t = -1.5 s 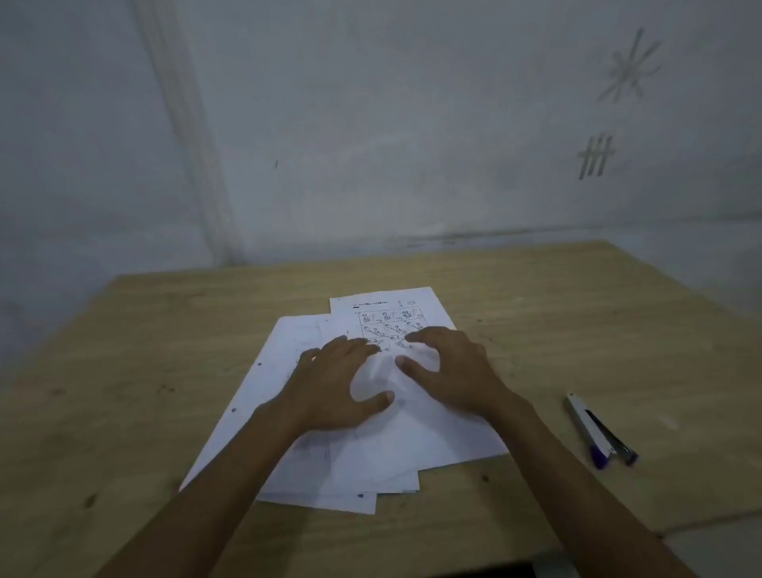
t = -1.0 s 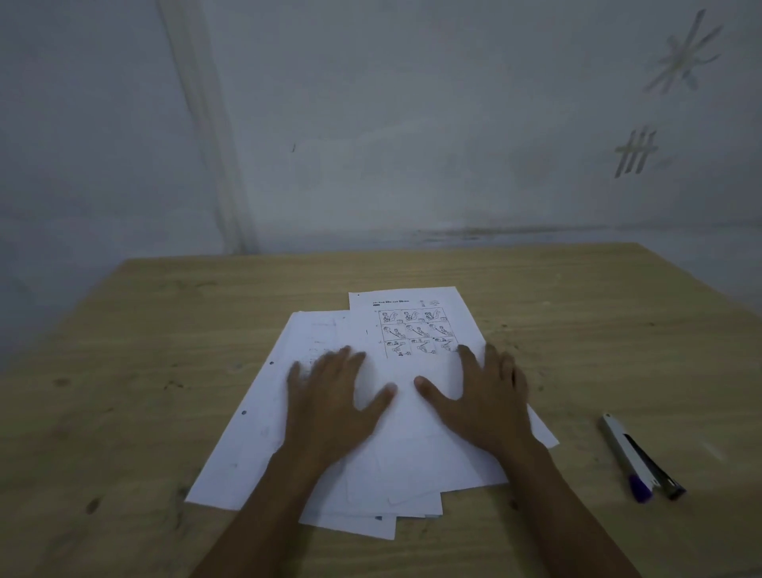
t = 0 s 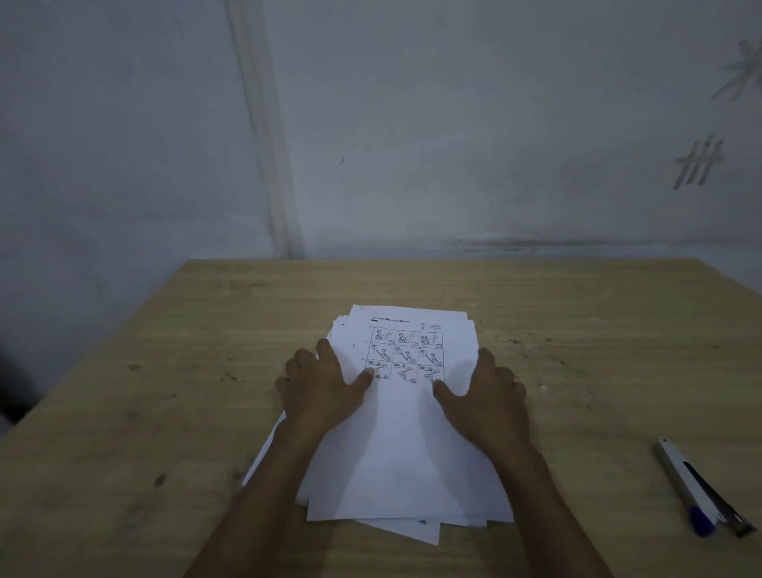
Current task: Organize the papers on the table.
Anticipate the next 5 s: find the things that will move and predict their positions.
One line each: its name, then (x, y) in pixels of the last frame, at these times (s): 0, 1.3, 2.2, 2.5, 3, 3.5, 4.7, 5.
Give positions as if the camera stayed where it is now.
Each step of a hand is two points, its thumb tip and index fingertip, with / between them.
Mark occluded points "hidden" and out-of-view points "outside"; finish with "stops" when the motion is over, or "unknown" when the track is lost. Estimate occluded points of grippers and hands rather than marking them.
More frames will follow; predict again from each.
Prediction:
stack of white printed papers: (399, 420) (391, 417) (455, 285) (449, 301) (447, 295) (447, 298) (486, 439) (492, 449)
left hand: (371, 367)/(321, 347) (368, 380)/(323, 349) (387, 231)/(381, 223) (380, 284)/(383, 279) (373, 261)/(370, 256) (364, 273)/(371, 301) (419, 329)/(424, 340) (421, 331)/(428, 337)
right hand: (434, 379)/(482, 352) (427, 378)/(422, 352) (513, 262)/(526, 228) (507, 307)/(513, 282) (519, 286)/(521, 272) (518, 277)/(509, 265) (548, 387)/(544, 378) (550, 391)/(553, 379)

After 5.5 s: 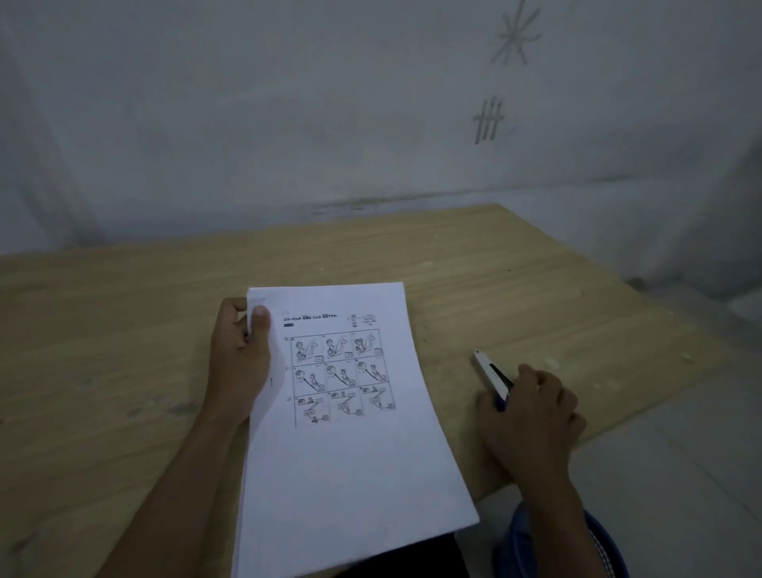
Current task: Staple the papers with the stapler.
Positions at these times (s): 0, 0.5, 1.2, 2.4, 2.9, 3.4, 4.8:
stack of white printed papers: (342, 415) (346, 413) (331, 397) (328, 401) (325, 407) (324, 410) (333, 405)
silver and purple stapler: (495, 379) (458, 328) (196, 221) (174, 253) (198, 256) (208, 263) (271, 234)
right hand: (486, 396)/(519, 378) (454, 340)/(453, 333) (268, 271)/(270, 256) (256, 293)/(254, 283) (261, 292)/(258, 283) (262, 297)/(259, 287) (314, 256)/(316, 239)

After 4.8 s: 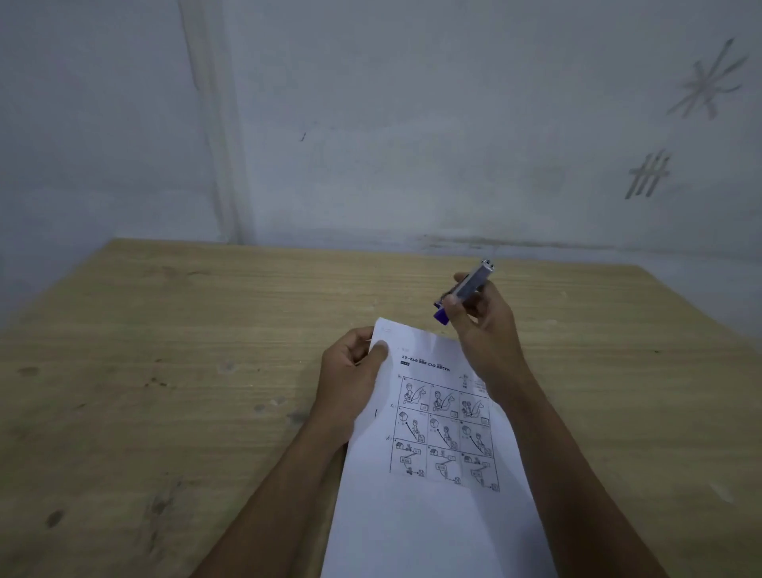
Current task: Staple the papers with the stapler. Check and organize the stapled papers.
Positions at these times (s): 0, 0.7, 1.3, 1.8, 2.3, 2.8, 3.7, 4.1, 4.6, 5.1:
stack of white printed papers: (438, 459) (444, 476) (445, 479) (451, 482) (443, 414) (484, 348) (485, 337) (443, 279) (435, 255) (448, 308)
silver and purple stapler: (466, 290) (570, 438) (600, 448) (620, 454) stops
left hand: (381, 344)/(387, 333) (386, 346)/(393, 337) (386, 348)/(392, 337) (389, 347)/(397, 337) (408, 284)/(411, 270) (420, 243)/(434, 220) (437, 247)/(445, 206) (460, 288)/(475, 237) (476, 299)/(477, 240) (418, 200)/(445, 164)
right hand: (448, 297)/(451, 279) (556, 444)/(563, 422) (581, 450)/(596, 434) (557, 414)/(553, 389) (426, 289)/(433, 269) (438, 259)/(448, 220) (443, 258)/(445, 225) (486, 250)/(439, 270) (502, 250)/(454, 268) (453, 224)/(452, 183)

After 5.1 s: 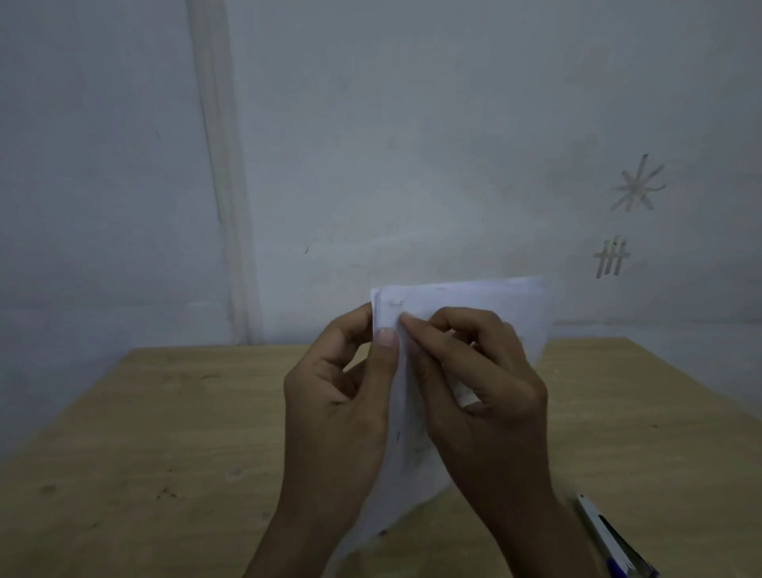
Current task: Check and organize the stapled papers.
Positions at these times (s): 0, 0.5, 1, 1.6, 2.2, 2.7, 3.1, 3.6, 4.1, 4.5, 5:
stack of white printed papers: (423, 411) (447, 442) (423, 456) (423, 466) (439, 455) (448, 499) (465, 573) outside stops
left hand: (392, 330)/(408, 305) (379, 322)/(394, 303) (365, 309)/(377, 309) (369, 310)/(386, 315) (360, 314)/(377, 317) (364, 374)/(368, 375) (391, 433)/(401, 441) (432, 442)/(437, 452) stops
right hand: (423, 341)/(418, 312) (402, 311)/(400, 305) (369, 313)/(374, 318) (373, 314)/(374, 323) (456, 289)/(450, 297) (430, 338)/(428, 338) (476, 436)/(469, 441) (668, 520)/(659, 521) (753, 577)/outside (739, 573)/outside outside

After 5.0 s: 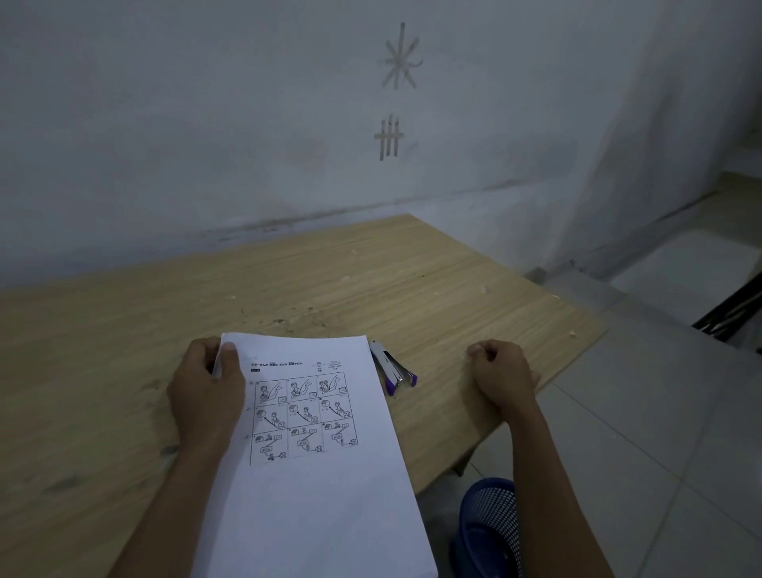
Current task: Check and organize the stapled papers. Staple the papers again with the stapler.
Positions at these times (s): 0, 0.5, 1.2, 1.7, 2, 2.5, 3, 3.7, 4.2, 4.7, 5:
stack of white printed papers: (310, 450) (301, 438) (228, 378) (170, 301) (175, 302) (220, 351) (251, 380) (252, 408) (247, 402) (229, 402) (226, 405)
silver and purple stapler: (391, 367) (391, 367) (391, 367) (391, 367) (391, 367) (391, 367) (391, 367) (384, 358) (305, 270) (128, 203) (112, 218)
left hand: (223, 346)/(232, 350) (213, 344)/(216, 329) (91, 291)/(103, 294) (0, 236)/outside outside/(0, 251) (32, 237)/(45, 271) (123, 291)/(123, 284) (148, 320)/(145, 312) (143, 315)/(139, 302) (143, 297)/(148, 280) (144, 287)/(149, 269)
right hand: (475, 346)/(467, 356) (340, 323)/(338, 309) (280, 265)/(277, 254) (245, 211)/(245, 198) (253, 227)/(256, 221) (279, 240)/(273, 231) (294, 280)/(287, 279) (374, 368)/(395, 365) (318, 274)/(304, 261) (177, 235)/(163, 212) (161, 246)/(155, 227)

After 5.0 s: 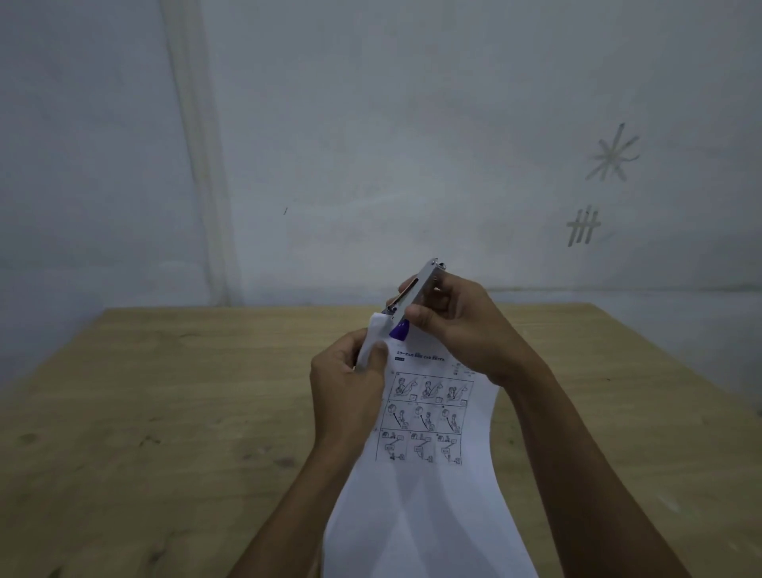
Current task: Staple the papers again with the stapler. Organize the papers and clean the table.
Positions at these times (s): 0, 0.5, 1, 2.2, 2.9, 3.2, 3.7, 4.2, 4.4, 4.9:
stack of white printed papers: (423, 453) (432, 459) (431, 459) (429, 464) (435, 500) (438, 512) (437, 512) (430, 473) (424, 456) (405, 387)
silver and purple stapler: (413, 297) (410, 309) (406, 302) (416, 297) (541, 410) (561, 460) (549, 464) (556, 468) stops
left hand: (384, 336)/(396, 326) (396, 324)/(408, 333) (390, 335)/(402, 337) (390, 339)/(402, 341) (386, 383)/(392, 374) (386, 395)/(391, 388) (382, 396)/(384, 388) (368, 363)/(370, 351) (378, 339)/(384, 322) (343, 299)/(371, 282)
right hand: (405, 309)/(402, 293) (386, 328)/(384, 314) (389, 331)/(387, 312) (395, 323)/(395, 296) (517, 428)/(530, 445) (544, 471)/(552, 462) (536, 464)/(557, 435) (448, 383)/(468, 336) (388, 356)/(390, 314) (367, 325)/(353, 279)

